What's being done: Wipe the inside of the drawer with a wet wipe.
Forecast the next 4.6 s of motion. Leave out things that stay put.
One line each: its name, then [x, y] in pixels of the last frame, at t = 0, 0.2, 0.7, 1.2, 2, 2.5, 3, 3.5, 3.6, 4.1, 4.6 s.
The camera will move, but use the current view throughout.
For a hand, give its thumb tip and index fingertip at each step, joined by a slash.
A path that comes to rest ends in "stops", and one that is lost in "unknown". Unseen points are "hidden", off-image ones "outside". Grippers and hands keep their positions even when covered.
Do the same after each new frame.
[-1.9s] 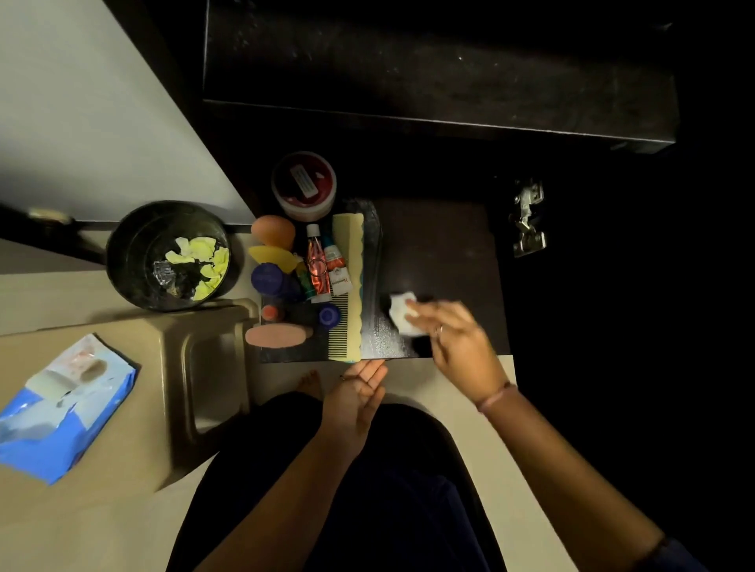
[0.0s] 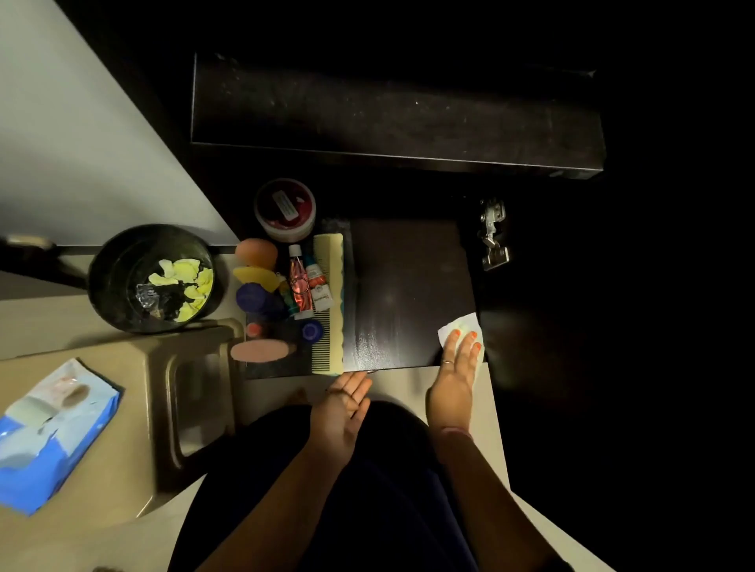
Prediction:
white wet wipe: [461, 337] [397, 353] [440, 337] outside [359, 87] stops
white jar with red lid: [285, 210] [285, 210] [285, 210] [285, 210] [285, 210] [284, 203] [436, 226] [452, 204] stops
left hand: [349, 401]/[357, 369] [346, 402]/[361, 373] [343, 415]/[361, 400] [287, 390]/[302, 370] [233, 360]/[245, 339] [241, 360]/[257, 338] [361, 385]/[377, 374] [368, 390]/[381, 376] [355, 395]/[368, 380] [333, 363]/[319, 342] [320, 360]/[327, 350]
right hand: [462, 384]/[461, 328] [401, 385]/[394, 344] [453, 346]/[442, 319] outside [330, 256]/[342, 229] [258, 225]/[282, 223] [405, 239]/[456, 220] [432, 218]/[457, 205] [421, 226]/[447, 206] [316, 334]/[337, 324] [328, 327]/[320, 330]

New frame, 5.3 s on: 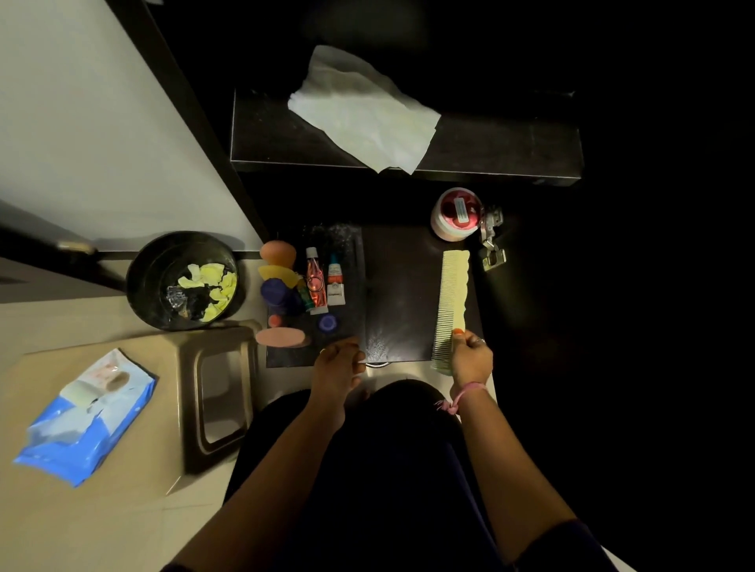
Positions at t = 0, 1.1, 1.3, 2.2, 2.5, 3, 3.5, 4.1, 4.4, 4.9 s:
cream comb stacked on a blue comb: [452, 309] [462, 297] stops
pale pink tube: [282, 337] [282, 337] [282, 337] [379, 331] [406, 223] [429, 198] stops
small blue-capped jar: [328, 322] [328, 322] [325, 324] [430, 285] [431, 261] [431, 246] [429, 240] stops
red toothpaste tube: [315, 281] [315, 281] [315, 281] [315, 281] [315, 281] [315, 281] [315, 281] [355, 279] [374, 279] [408, 277]
small white tube with teal cap: [335, 281] [335, 281] [335, 281] [335, 281] [335, 281] [335, 281] [335, 281] [384, 278] [407, 277] [445, 276]
left hand: [355, 346]/[363, 343] [332, 360]/[337, 362] [323, 356]/[297, 358] [403, 342]/[381, 312] [415, 247]/[398, 224] [426, 205]/[407, 196] [411, 220]/[398, 202] [342, 260]/[313, 235] [333, 268]/[314, 236] [407, 256]/[391, 241]
right hand: [455, 331]/[449, 336] [340, 329]/[343, 303] [314, 332]/[317, 305] [421, 292]/[436, 277] [427, 269]/[436, 254] [431, 259]/[436, 249] [422, 273]/[417, 262] [340, 277]/[344, 274] [343, 283]/[343, 286] [437, 280]/[450, 282]

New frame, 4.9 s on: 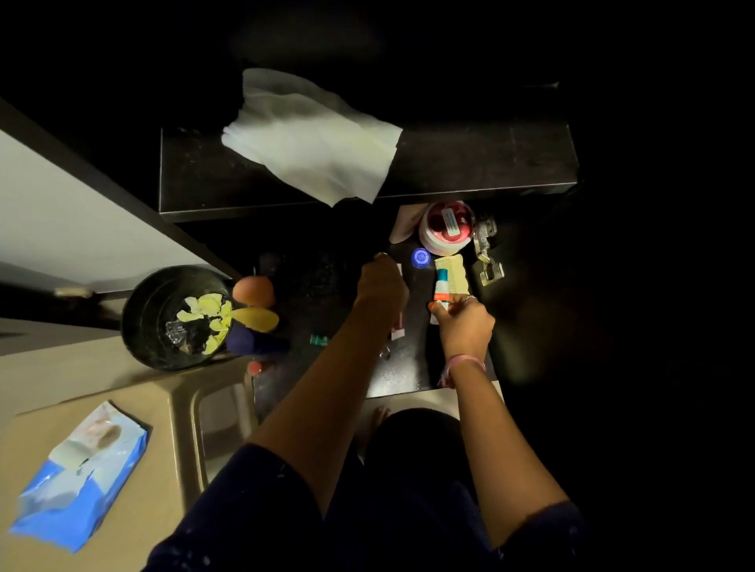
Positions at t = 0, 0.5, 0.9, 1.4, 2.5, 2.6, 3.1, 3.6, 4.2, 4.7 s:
red toothpaste tube: [399, 302] [429, 300] [422, 305] stops
small green keychain: [320, 341] [320, 341] [326, 341] [333, 341] [402, 257] stops
peach-orange bottle: [254, 291] [254, 291] [254, 291] [254, 291] [254, 291] [254, 291] [255, 289] [324, 260] [391, 236] [394, 238]
small red-capped bottle: [256, 368] [256, 368] [256, 368] [256, 368] [256, 368] [256, 368] [259, 365] [312, 384] [395, 288] [403, 284]
left hand: [395, 279]/[378, 263] [429, 282]/[410, 270] [356, 340]/[364, 331] [330, 390]/[339, 383] [267, 389]/[231, 369] [268, 382]/[231, 359] [262, 367]/[257, 363] [319, 385]/[314, 383] [394, 300]/[392, 291] [407, 294]/[404, 284]
right hand: [432, 301]/[448, 301] [452, 300]/[446, 299] [355, 375]/[359, 346] [349, 349]/[347, 334] [309, 309]/[299, 282] [291, 307]/[271, 266] [265, 303]/[250, 273] [329, 270]/[335, 249] [400, 235]/[410, 242] [400, 250]/[410, 240]

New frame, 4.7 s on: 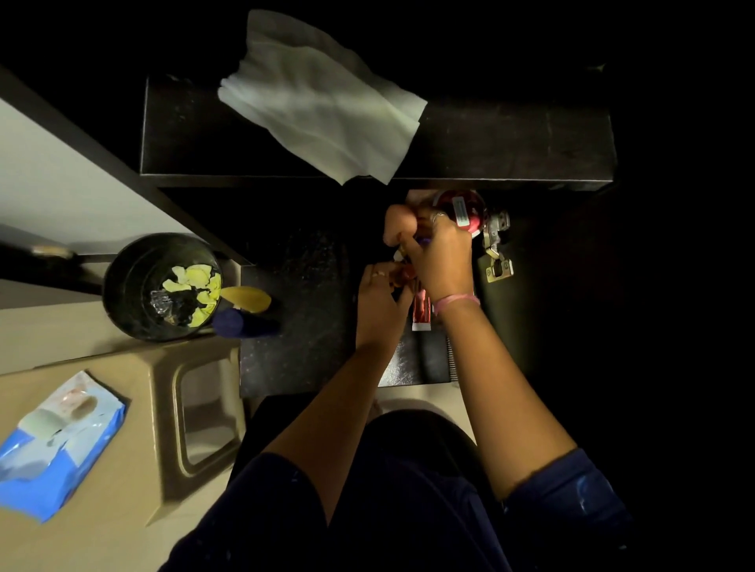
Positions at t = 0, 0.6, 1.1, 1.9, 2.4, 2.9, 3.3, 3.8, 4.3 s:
white wet wipe: [323, 99] [323, 99] [323, 99] [323, 99] [323, 99] [323, 99] [323, 99] [323, 99] [303, 90]
tall dark blue bottle: [239, 323] [239, 323] [233, 320] [404, 313] [403, 297] [415, 298] stops
yellow bottle: [245, 298] [245, 298] [241, 293] [459, 345] [453, 331] [451, 337] stops
left hand: [409, 284]/[406, 273] [375, 332]/[366, 323] [267, 327]/[219, 301] [422, 326]/[404, 302] [424, 310]/[399, 282] [426, 307]/[408, 280] [421, 312]/[401, 285] [394, 346]/[372, 315] [306, 388]/[287, 368]
right hand: [405, 237]/[417, 227] [397, 286]/[388, 266] [254, 300]/[242, 274] [455, 362]/[472, 345] [449, 346]/[465, 331] [449, 353]/[464, 334] [446, 362]/[464, 337] [495, 323]/[501, 297] [291, 154]/[311, 76]

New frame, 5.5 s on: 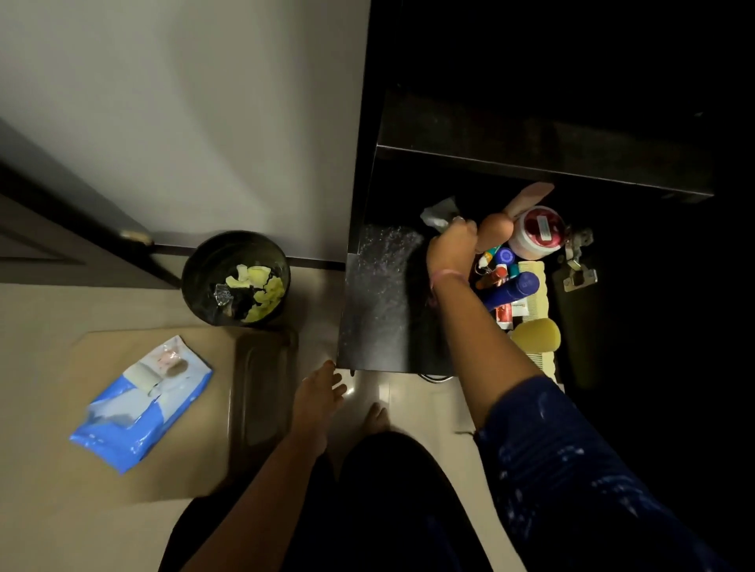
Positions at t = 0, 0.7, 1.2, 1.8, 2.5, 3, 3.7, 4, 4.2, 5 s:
white wet wipe: [441, 215] [385, 236] [362, 296] [408, 266] [365, 372] [424, 274] [352, 373] [477, 366] [446, 333] [413, 279]
left hand: [332, 365]/[342, 369] [333, 358]/[338, 348] [333, 357]/[339, 351] [333, 357]/[342, 356] [336, 359]/[345, 355] [332, 359]/[342, 356] [306, 355]/[339, 357] [333, 364]/[354, 368] [328, 366]/[353, 365] [323, 365]/[348, 366]
right hand: [451, 239]/[450, 224] [382, 240]/[374, 225] [361, 310]/[352, 277] [434, 279]/[425, 254] [382, 397]/[362, 369] [435, 299]/[425, 262] [375, 394]/[355, 362] [490, 397]/[489, 363] [437, 354]/[454, 324] [405, 289]/[409, 270]

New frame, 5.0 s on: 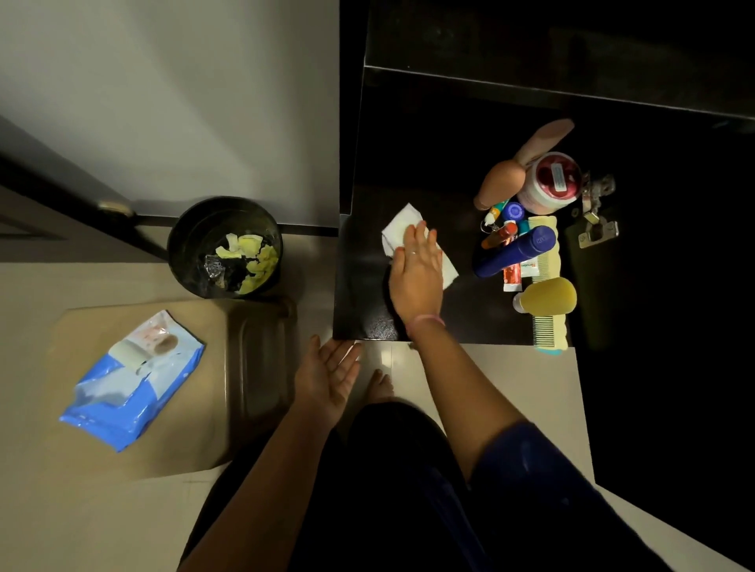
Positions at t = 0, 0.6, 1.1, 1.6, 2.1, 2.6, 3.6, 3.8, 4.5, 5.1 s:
white wet wipe: [413, 242] [356, 247] [377, 279] [421, 183] [403, 283] [473, 324] [241, 377] [230, 390] [170, 269] [147, 245]
left hand: [319, 337]/[346, 337] [321, 339]/[347, 338] [312, 331]/[346, 338] [314, 332]/[347, 335] [328, 332]/[356, 333] [333, 345]/[356, 348] [227, 396]/[239, 391] [219, 399]/[227, 391] [154, 272]/[151, 266] [151, 319]/[157, 313]
right hand: [404, 252]/[408, 231] [345, 266]/[337, 235] [373, 304]/[364, 267] [411, 196]/[423, 171] [387, 303]/[394, 266] [458, 341]/[470, 308] [246, 380]/[233, 369] [237, 382]/[228, 373] [190, 263]/[188, 255] [272, 289]/[269, 285]

